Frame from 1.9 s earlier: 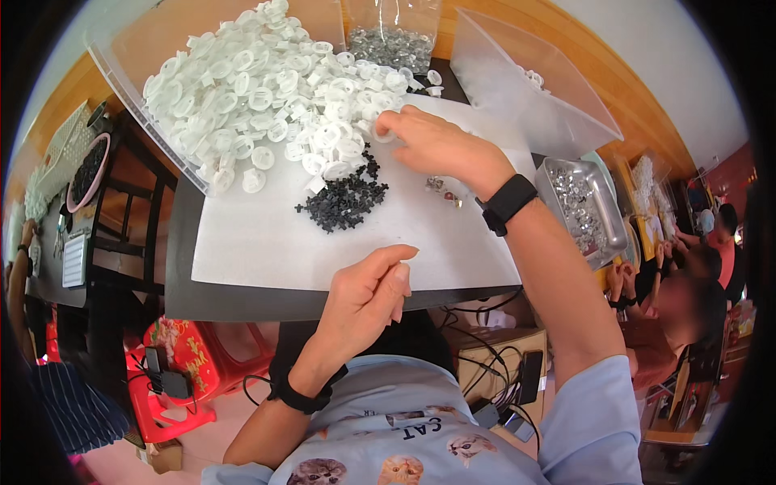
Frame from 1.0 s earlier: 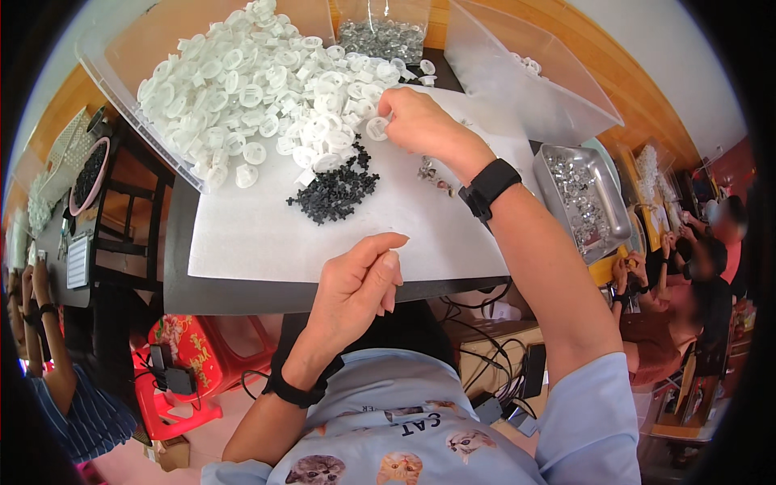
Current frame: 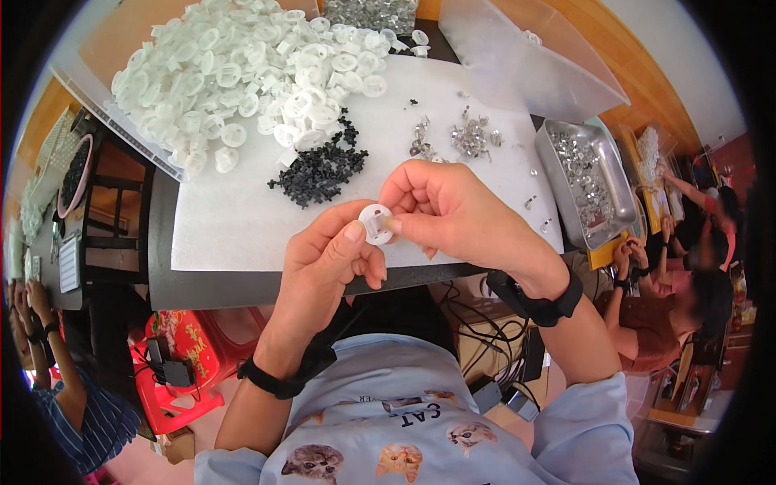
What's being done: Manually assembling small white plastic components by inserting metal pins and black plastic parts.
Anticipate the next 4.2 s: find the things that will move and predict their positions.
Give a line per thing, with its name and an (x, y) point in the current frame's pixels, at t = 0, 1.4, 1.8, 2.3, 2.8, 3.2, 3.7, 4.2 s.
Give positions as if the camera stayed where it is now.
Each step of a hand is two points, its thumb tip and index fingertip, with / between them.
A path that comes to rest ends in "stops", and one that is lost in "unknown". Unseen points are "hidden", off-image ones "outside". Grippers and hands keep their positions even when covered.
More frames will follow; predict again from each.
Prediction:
small metal pin: hidden hidden hidden hidden (411, 152) (411, 152) (411, 152) (383, 163)
left hand: (351, 223)/(378, 206) (346, 221)/(381, 216) (345, 222)/(380, 218) (345, 221)/(380, 216) (343, 221)/(379, 216) (341, 220)/(378, 215) (338, 219)/(375, 214) (336, 215)/(374, 210)
right hand: (394, 218)/(394, 216) (446, 150)/(447, 154) (456, 142)/(452, 145) (432, 151)/(430, 146) (440, 142)/(433, 139) (413, 143)/(414, 144) (411, 175)/(402, 173) (399, 170)/(403, 168)

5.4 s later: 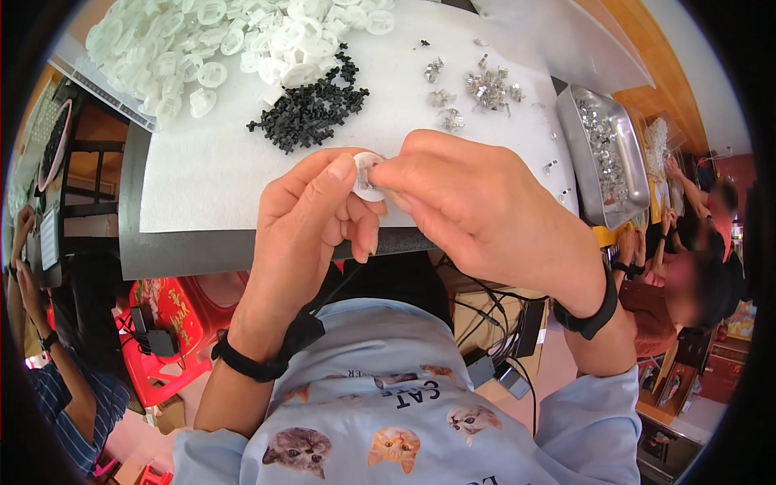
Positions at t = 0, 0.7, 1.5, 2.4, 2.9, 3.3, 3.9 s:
left hand: (337, 159)/(376, 159) (343, 164)/(377, 154) (355, 175)/(371, 150) (335, 163)/(370, 152) (335, 163)/(364, 147) (341, 162)/(367, 148) (339, 170)/(377, 166)
right hand: (416, 200)/(387, 185) (387, 192)/(392, 188) (381, 192)/(388, 188) (373, 193)/(371, 197) (374, 182)/(378, 189) (371, 183)/(375, 190) (409, 100)/(397, 98)

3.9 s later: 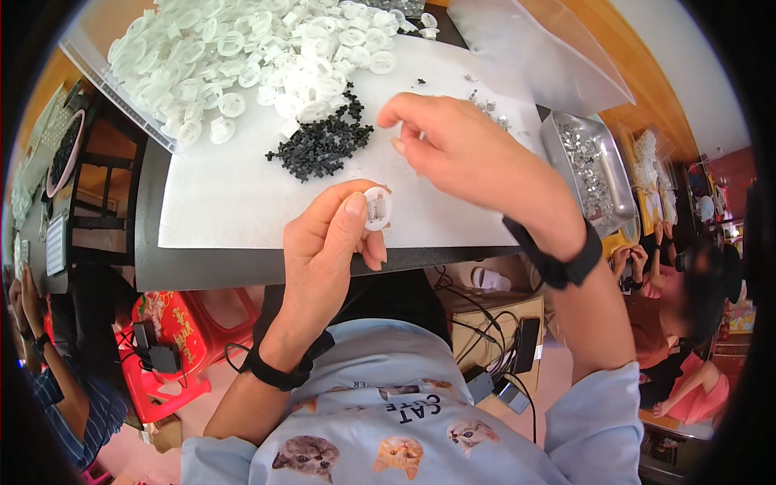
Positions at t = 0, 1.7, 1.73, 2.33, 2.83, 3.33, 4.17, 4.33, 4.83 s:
white round plastic housing: (377, 209) (370, 205) (369, 205) (361, 195) (356, 199) (355, 199) (365, 212) stops
small metal pin: (375, 210) (370, 207) (369, 207) (361, 198) (354, 202) hidden hidden hidden hidden
small black plastic part: hidden (387, 134) (386, 134) (389, 135) (361, 182) (347, 189) (353, 197) (355, 198) (358, 202)
left hand: (353, 196)/(384, 194) (341, 189)/(379, 186) (339, 188)/(378, 185) (326, 177)/(366, 178) (321, 166)/(366, 189) (326, 153)/(363, 207) (338, 167)/(370, 217) (338, 162)/(371, 215) (339, 169)/(374, 192)
right hand: (411, 136)/(401, 134) (401, 135)/(392, 131) (402, 134)/(395, 131) (409, 130)/(408, 133) (378, 174)/(387, 178) (367, 179)/(375, 177) (367, 195)/(372, 175) (363, 200)/(373, 187) (380, 209)/(402, 217)

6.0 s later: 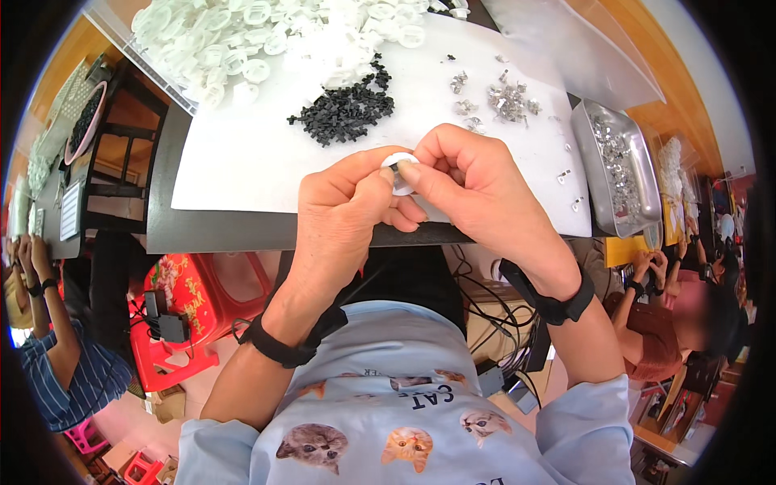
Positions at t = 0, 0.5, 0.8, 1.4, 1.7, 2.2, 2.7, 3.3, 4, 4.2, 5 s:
white round plastic housing: (400, 172) (402, 173) (410, 165) (415, 171) (417, 170) (417, 182) outside hidden hidden hidden hidden
white round plastic housing: (412, 36) (412, 36) (412, 36) (412, 36) (412, 36) (412, 36) (412, 36) (409, 40) (394, 134) (393, 151) (389, 168)
small black plastic part: (394, 167) (397, 169) (403, 166) (410, 169) (415, 168) (411, 179) outside hidden hidden hidden hidden
left hand: (384, 169)/(409, 153) (390, 170)/(416, 156) (397, 173)/(414, 148) (396, 179)/(413, 153) (402, 184)/(417, 154) (400, 182)/(416, 157) (410, 191)/(430, 171) (409, 193)/(426, 176) (376, 156)/(390, 125) (374, 163)/(390, 131) (372, 165)/(393, 141)
right hand: (411, 167)/(425, 184) (416, 172)/(427, 182) (421, 175)/(431, 164) (425, 183)/(435, 170) (427, 181)/(437, 169) (434, 178)/(447, 191) outside/(600, 12) (425, 39)/(426, 36) (408, 134)/(431, 160) (405, 153)/(423, 185) (489, 56)/(490, 72)

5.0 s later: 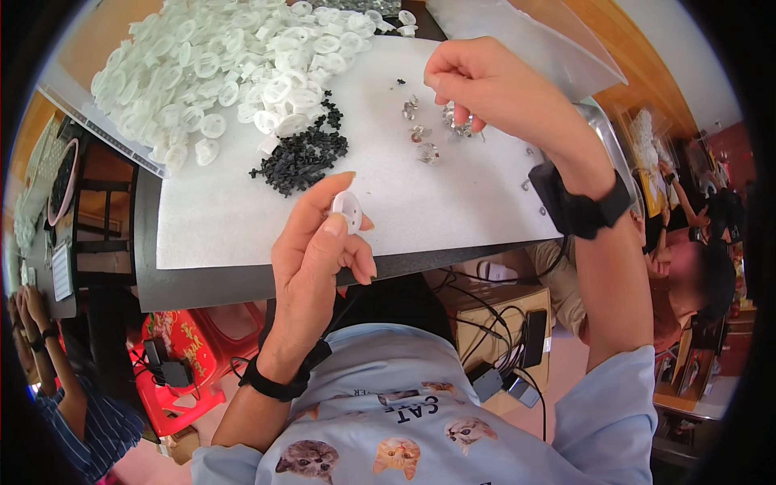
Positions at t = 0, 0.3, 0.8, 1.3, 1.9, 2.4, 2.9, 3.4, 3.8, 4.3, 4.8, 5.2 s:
white round plastic housing: (347, 213) (344, 221) (347, 220) (344, 216) (343, 213) (342, 210) (339, 212) (338, 211) (337, 211) (334, 212) (336, 214) (329, 215)
small metal pin: (417, 133) (417, 133) (417, 133) (417, 133) (417, 130) (363, 198) (339, 215) (338, 216) hidden hidden hidden hidden
left hand: (330, 213)/(349, 183) (315, 212)/(347, 201) (318, 205)/(356, 202) (311, 202)/(353, 199) unknown
right hand: (433, 80)/(437, 94) (428, 78)/(432, 78) (442, 119)/(441, 124) (446, 127)/(445, 131) (440, 129)/(445, 132) (396, 193)/(399, 188) (386, 229)/(383, 225) (369, 228)/(360, 218) (352, 217)/(362, 227) (347, 214)/(348, 230) (351, 217)/(351, 230) (340, 217)/(344, 230)

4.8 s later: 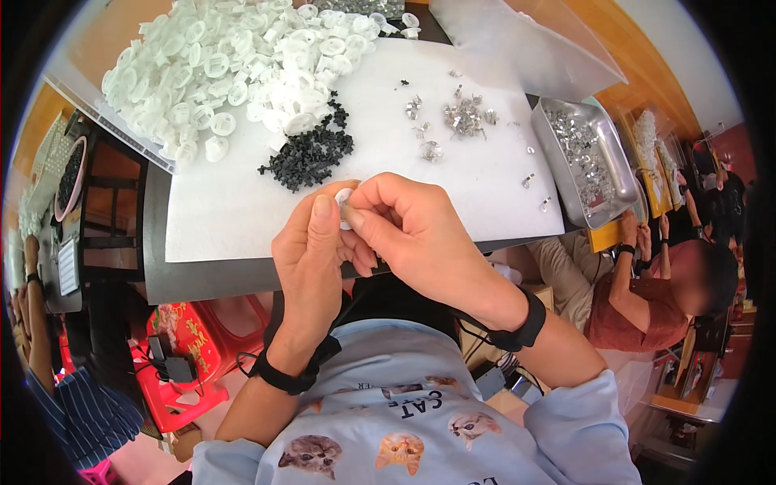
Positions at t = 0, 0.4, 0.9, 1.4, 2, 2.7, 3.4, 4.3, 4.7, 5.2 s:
white round plastic housing: (344, 207) (338, 208) (350, 209) (362, 216) (360, 214) (349, 210) (350, 218) (358, 207) (360, 208) (351, 206)
small black plastic part: (404, 82) (404, 82) (404, 82) (404, 82) hidden hidden hidden (351, 181) (342, 194) (340, 197)
left hand: (320, 195)/(355, 188) (310, 195)/(353, 186) (323, 196)/(362, 194) (341, 204)/(373, 202) (332, 195)/(372, 199) (316, 173)/(350, 212) (324, 173)/(357, 212) (330, 171)/(364, 213) (327, 177)/(360, 209) (319, 181)/(358, 212)
right hand: (358, 211)/(358, 224) (348, 211)/(352, 224) (378, 177)/(378, 185) (404, 74)/(422, 79) (412, 80)/(418, 82) (347, 191)/(356, 192) (370, 212)/(360, 199) (369, 170)/(367, 180) (362, 186)/(368, 189) (362, 188)/(374, 187)

